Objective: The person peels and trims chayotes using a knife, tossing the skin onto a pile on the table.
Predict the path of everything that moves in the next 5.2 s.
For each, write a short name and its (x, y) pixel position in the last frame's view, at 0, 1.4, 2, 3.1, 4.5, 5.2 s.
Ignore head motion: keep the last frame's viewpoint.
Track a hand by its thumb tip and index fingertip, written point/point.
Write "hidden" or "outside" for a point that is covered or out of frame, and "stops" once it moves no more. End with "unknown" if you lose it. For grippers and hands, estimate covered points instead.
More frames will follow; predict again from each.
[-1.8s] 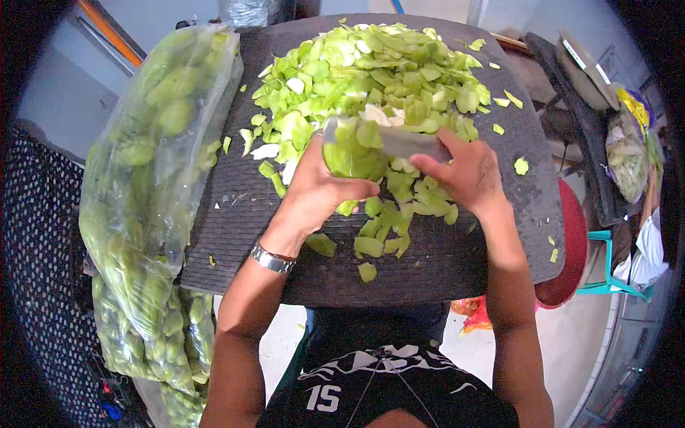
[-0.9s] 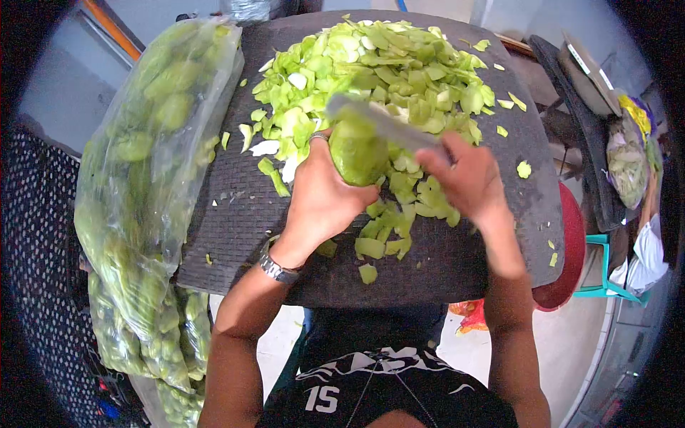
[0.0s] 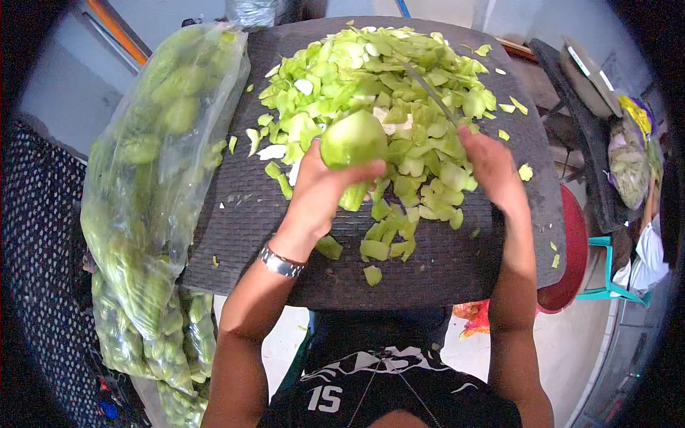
green chayote: (354, 142) (389, 170) (377, 153) (356, 158) (358, 151) (354, 149)
broad steel knife: (432, 95) (408, 99) (347, 185) (422, 106) (345, 182) (335, 189)
left hand: (374, 161)/(360, 143) (378, 189)/(403, 157) (358, 147)/(369, 114) (356, 158)/(373, 140) (330, 128)/(365, 128) (325, 131)/(362, 129)
right hand: (455, 129)/(467, 149) (415, 157)/(430, 135) (381, 217)/(421, 182) (450, 136)/(468, 152) (380, 206)/(415, 188) (369, 214)/(408, 189)

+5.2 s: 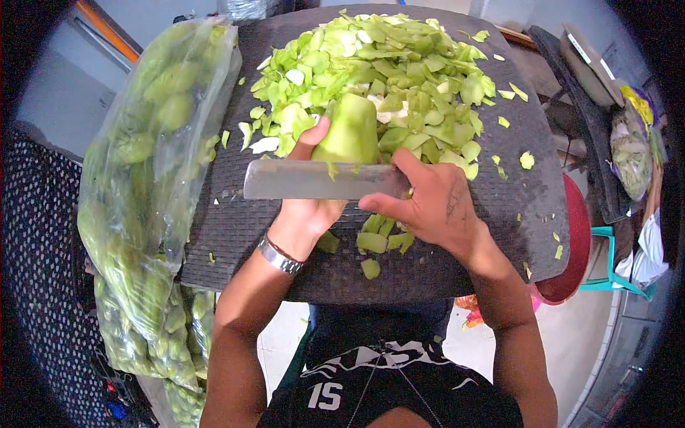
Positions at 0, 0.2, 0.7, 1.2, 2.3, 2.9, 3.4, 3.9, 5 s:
green chayote: (347, 139) (353, 147) (326, 141) (350, 158) (349, 153) (353, 157) (354, 161) (333, 148) (343, 147)
broad steel knife: (327, 181) (341, 168) (441, 95) (360, 148) (322, 189) (408, 89) (380, 128) (347, 149) (321, 183)
left hand: (316, 122)/(355, 118) (317, 125)/(354, 122) (299, 114)/(347, 113) (319, 131)/(347, 124) (325, 124)/(366, 120) (319, 120)/(366, 123) (317, 125)/(365, 126) (303, 117)/(340, 118) (313, 121)/(352, 124)
right hand: (363, 206)/(404, 179) (374, 195)/(414, 172) (459, 121)/(484, 130) (388, 177)/(423, 157) (353, 219)/(380, 130) (429, 128)/(455, 102) (406, 157)/(438, 118) (380, 180)/(412, 164) (357, 208)/(393, 180)

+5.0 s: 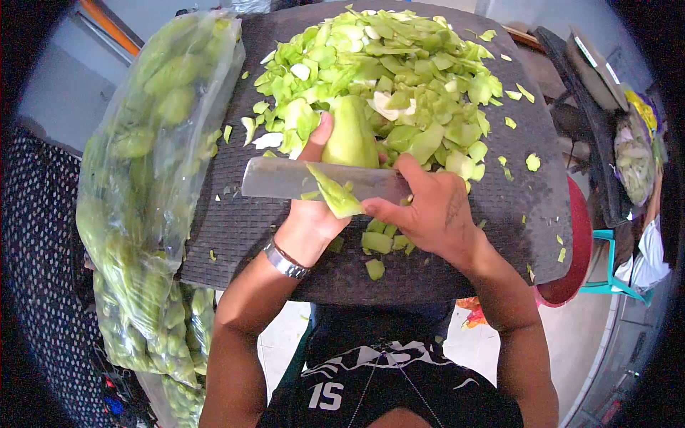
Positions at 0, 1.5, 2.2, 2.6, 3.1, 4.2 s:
green chayote: (350, 144) (349, 153) (372, 170) (367, 163) (365, 166) (374, 141)
broad steel knife: (327, 182) (448, 78) (428, 97) (364, 155) (385, 132) (375, 163)
left hand: (320, 117)/(360, 121) (326, 111)/(377, 122) (353, 127)/(400, 144) (335, 126)/(357, 122) (336, 125)/(362, 127) (399, 189)/(361, 129)
right hand: (364, 208)/(401, 179) (475, 120)/(500, 135) (452, 123)/(478, 146) (397, 182)/(437, 165) (416, 163)/(454, 162) (411, 186)/(448, 172)

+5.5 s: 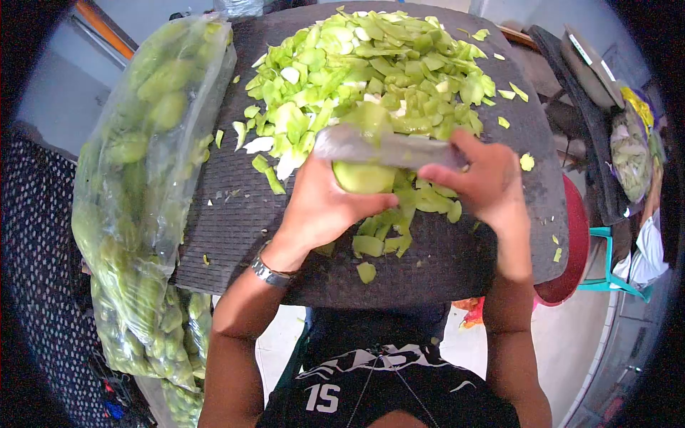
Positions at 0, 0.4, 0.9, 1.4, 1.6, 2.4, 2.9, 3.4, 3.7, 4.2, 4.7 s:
green chayote: (366, 152) (369, 153) (340, 153) (339, 160) (336, 156) (328, 148) (336, 164) (336, 165) (339, 165) (343, 163) (349, 155)
broad steel knife: (391, 150) (459, 99) (333, 201) (390, 121) (412, 88) (332, 174) (315, 210) (315, 213) (313, 214) (404, 109) (322, 204)
left hand: (395, 204)/(365, 139) (398, 199)/(354, 134) (315, 119)/(350, 121) (312, 122)/(337, 120) (308, 116)/(343, 118) (300, 121)/(331, 121) (313, 128)/(353, 138) (308, 131)/(342, 131) (312, 131)/(346, 132) (319, 125)/(364, 132) (322, 129)/(362, 123)
right hand: (418, 172)/(458, 160) (483, 128)/(507, 147) (370, 215)/(409, 183) (416, 153)/(454, 155) (445, 125)/(459, 139) (371, 208)/(399, 170) (348, 237)/(384, 189) (347, 242)/(388, 198) (347, 245)/(391, 198) (425, 139)/(452, 147) (362, 226)/(395, 187)

